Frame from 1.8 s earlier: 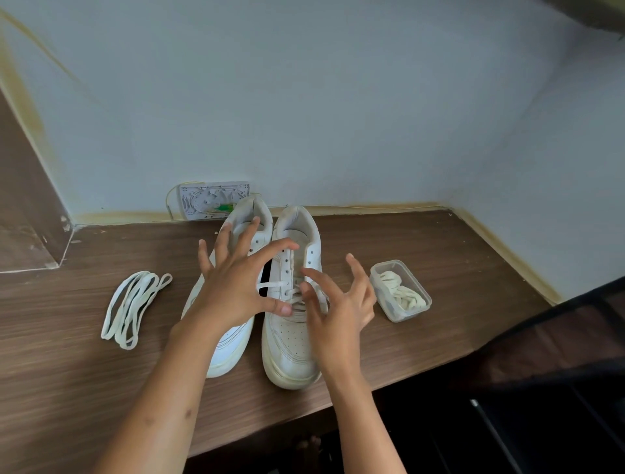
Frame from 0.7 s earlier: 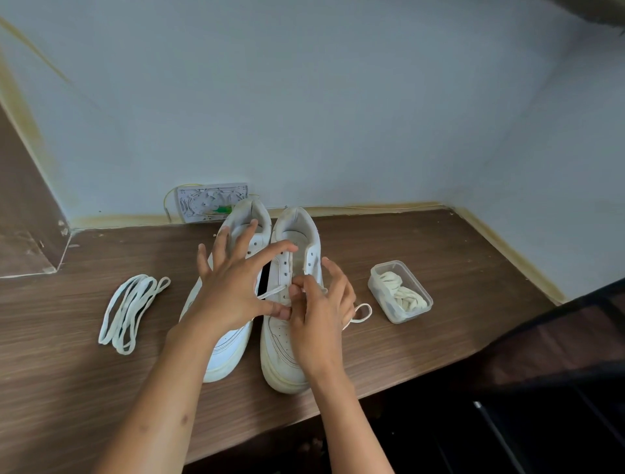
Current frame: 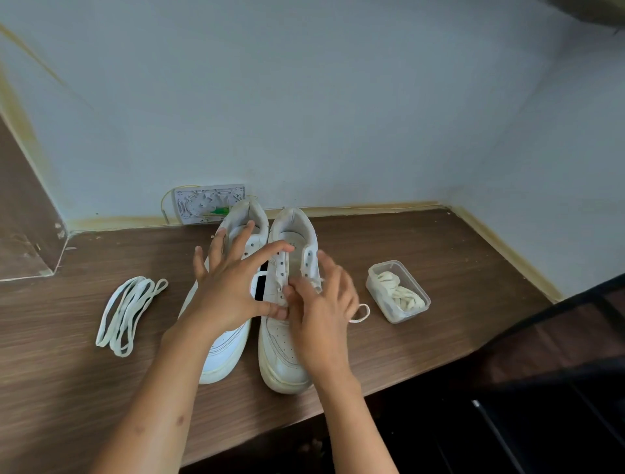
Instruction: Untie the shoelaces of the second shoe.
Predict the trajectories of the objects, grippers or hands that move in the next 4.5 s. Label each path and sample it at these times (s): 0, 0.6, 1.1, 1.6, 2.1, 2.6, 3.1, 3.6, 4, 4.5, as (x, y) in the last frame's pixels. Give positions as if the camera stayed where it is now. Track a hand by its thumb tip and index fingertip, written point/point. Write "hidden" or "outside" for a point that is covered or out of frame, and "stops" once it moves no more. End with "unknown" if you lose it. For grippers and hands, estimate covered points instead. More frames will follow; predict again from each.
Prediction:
old white shoelace: (290, 285) (318, 292) (308, 288) (295, 298) (322, 299) (315, 299) (306, 298) (316, 298) (299, 298) (311, 295)
left hand: (295, 313)/(293, 244) (291, 315)/(293, 246) (293, 315)/(293, 246) (292, 314)/(292, 244) (293, 312)/(292, 243) (293, 295)/(297, 306) (269, 283)/(270, 290) (292, 299)/(287, 301) (251, 285)/(244, 286) (303, 298)/(299, 299)
right hand: (288, 287)/(285, 279) (365, 270)/(365, 267) (344, 291)/(337, 279) (294, 291)/(286, 284) (353, 283)/(394, 266) (268, 316)/(368, 289) (257, 314)/(368, 290) (280, 310)/(364, 286) (259, 315)/(360, 285) (259, 311)/(360, 285)

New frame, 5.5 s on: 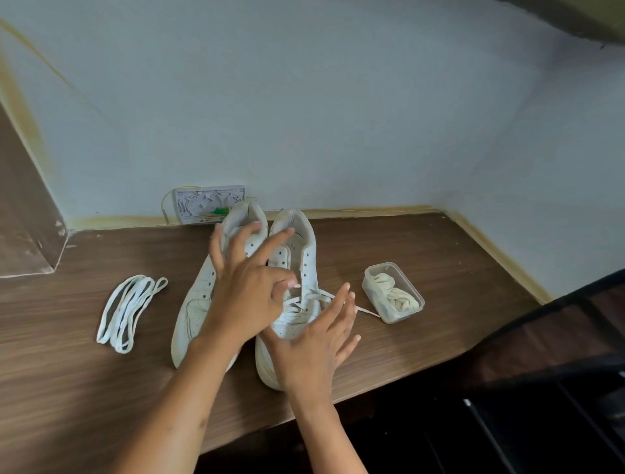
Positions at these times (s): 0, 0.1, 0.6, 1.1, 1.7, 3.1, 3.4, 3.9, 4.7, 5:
old white shoelace: (305, 298) (293, 297) (276, 296) (306, 300) (291, 300) (291, 297) (281, 294) (287, 297) (294, 304) (271, 290)
left hand: (285, 284)/(290, 291) (266, 267)/(273, 272) (213, 242)/(214, 231) (306, 294)/(299, 303) (276, 289)/(273, 291) (277, 275)/(279, 281) (255, 256)/(251, 259) (267, 274)/(278, 278) (289, 295)/(289, 292) (240, 247)/(241, 249)
right hand: (255, 311)/(353, 286) (257, 313)/(355, 287) (258, 314)/(355, 286) (269, 312)/(355, 284) (256, 311)/(352, 285) stops

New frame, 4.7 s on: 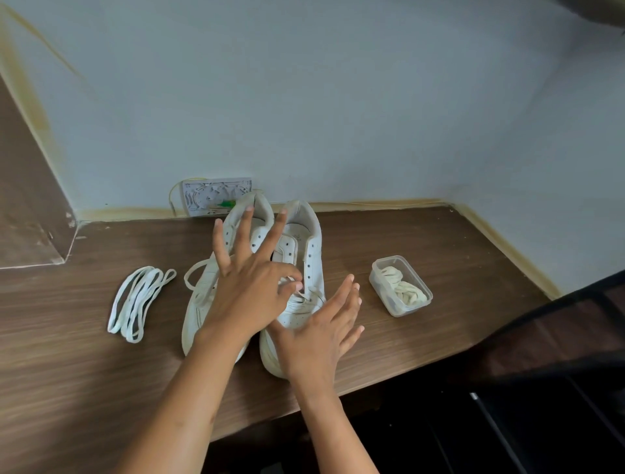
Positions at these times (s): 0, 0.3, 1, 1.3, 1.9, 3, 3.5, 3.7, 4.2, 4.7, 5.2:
old white shoelace: (302, 296) (279, 282) (274, 286) (257, 286) (276, 287) (281, 290) (278, 290) (286, 289) (289, 288) (323, 291) (278, 293)
left hand: (297, 287)/(297, 285) (249, 239)/(249, 241) (263, 245)/(263, 247) (233, 238)/(228, 204) (291, 298)/(300, 249) (294, 325)/(307, 259) stops
right hand: (259, 300)/(356, 276) (260, 305)/(358, 278) (260, 305)/(355, 277) (259, 303)/(339, 269) (300, 286)/(294, 277) (312, 294)/(301, 288) (296, 287)/(293, 272) (302, 284)/(294, 280) (310, 279)/(310, 265) (378, 280)/(375, 276) (295, 288)/(289, 282)

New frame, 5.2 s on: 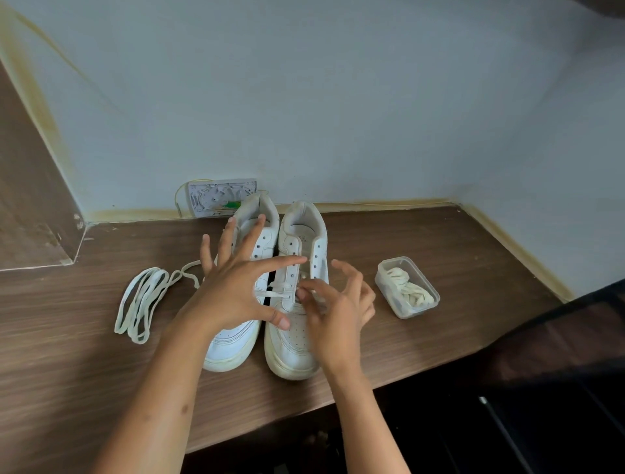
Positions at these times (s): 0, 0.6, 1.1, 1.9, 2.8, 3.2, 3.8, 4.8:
old white shoelace: (283, 294) (329, 303) (304, 301) (345, 306) (347, 299) (330, 298) (398, 311) (379, 308)
right hand: (300, 289)/(294, 283) (414, 296)/(435, 269) (312, 296)/(322, 300) (347, 284)/(356, 281) (366, 281)/(376, 275) (342, 292)/(344, 293) (312, 302)/(317, 303) (399, 284)/(395, 289)

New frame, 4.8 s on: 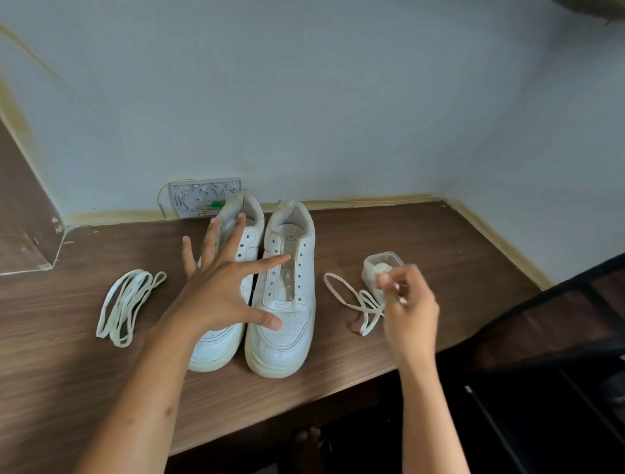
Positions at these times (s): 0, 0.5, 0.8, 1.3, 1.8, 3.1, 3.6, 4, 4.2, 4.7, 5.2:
old white shoelace: (363, 303) (326, 310) (322, 301) (350, 292) (351, 295) (348, 232) (308, 299) (268, 234) (258, 255) (195, 305) (158, 301)
left hand: (286, 323)/(290, 254) (318, 256)/(323, 255) (311, 249)/(312, 250) (279, 233)/(283, 231) (285, 238)/(287, 235) (390, 214)/(405, 300) (362, 231)/(385, 286) (80, 136)/(129, 174) (111, 231)/(138, 217) (115, 270)/(172, 264) (92, 269)/(113, 277)
right hand: (383, 279)/(379, 284) (315, 278)/(313, 279) (336, 277)/(334, 277) (383, 330)/(385, 331) (396, 283)/(397, 290) (539, 174)/(531, 165) (386, 288)/(485, 224) (309, 286)/(294, 353) (283, 281)/(265, 338) (147, 278)/(117, 284) (146, 289)/(152, 272)

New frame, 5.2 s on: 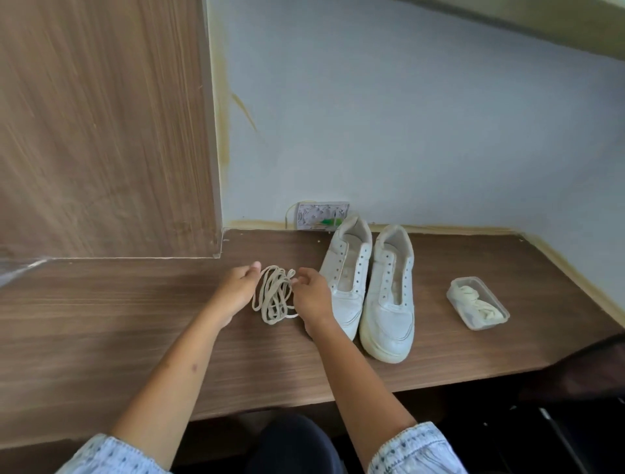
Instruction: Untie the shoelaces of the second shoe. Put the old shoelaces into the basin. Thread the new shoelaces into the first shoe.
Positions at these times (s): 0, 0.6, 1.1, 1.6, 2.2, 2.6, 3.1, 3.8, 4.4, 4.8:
old white shoelace: (276, 293) (228, 359) outside outside outside hidden hidden hidden hidden hidden
folded old white shoelace: (272, 296) (220, 369) outside outside outside hidden hidden hidden hidden hidden
white sneaker: (345, 277) (345, 277) (345, 277) (345, 277) (345, 277) (342, 281) (350, 286) (375, 299) stops
white sneaker: (390, 294) (390, 294) (390, 294) (390, 294) (390, 294) (392, 290) (408, 294) (440, 305) stops
bundled new white shoelace: (467, 294) (467, 294) (467, 294) (467, 294) (467, 294) (467, 294) (467, 294) (465, 295) (484, 267) (434, 284)
left hand: (259, 262)/(263, 270) (229, 347)/(231, 335) outside outside (257, 373)/(263, 356) (343, 328)/(336, 298) (379, 325)/(339, 284) (353, 291)/(343, 291) (374, 286)/(374, 276) (427, 309)/(424, 305)
right hand: (295, 282)/(295, 270) (234, 359)/(223, 338) outside outside (257, 386)/(251, 365) (366, 335)/(367, 314) (386, 338)/(421, 301) (466, 289)/(486, 298) (491, 263)/(480, 276) (450, 285)/(429, 295)

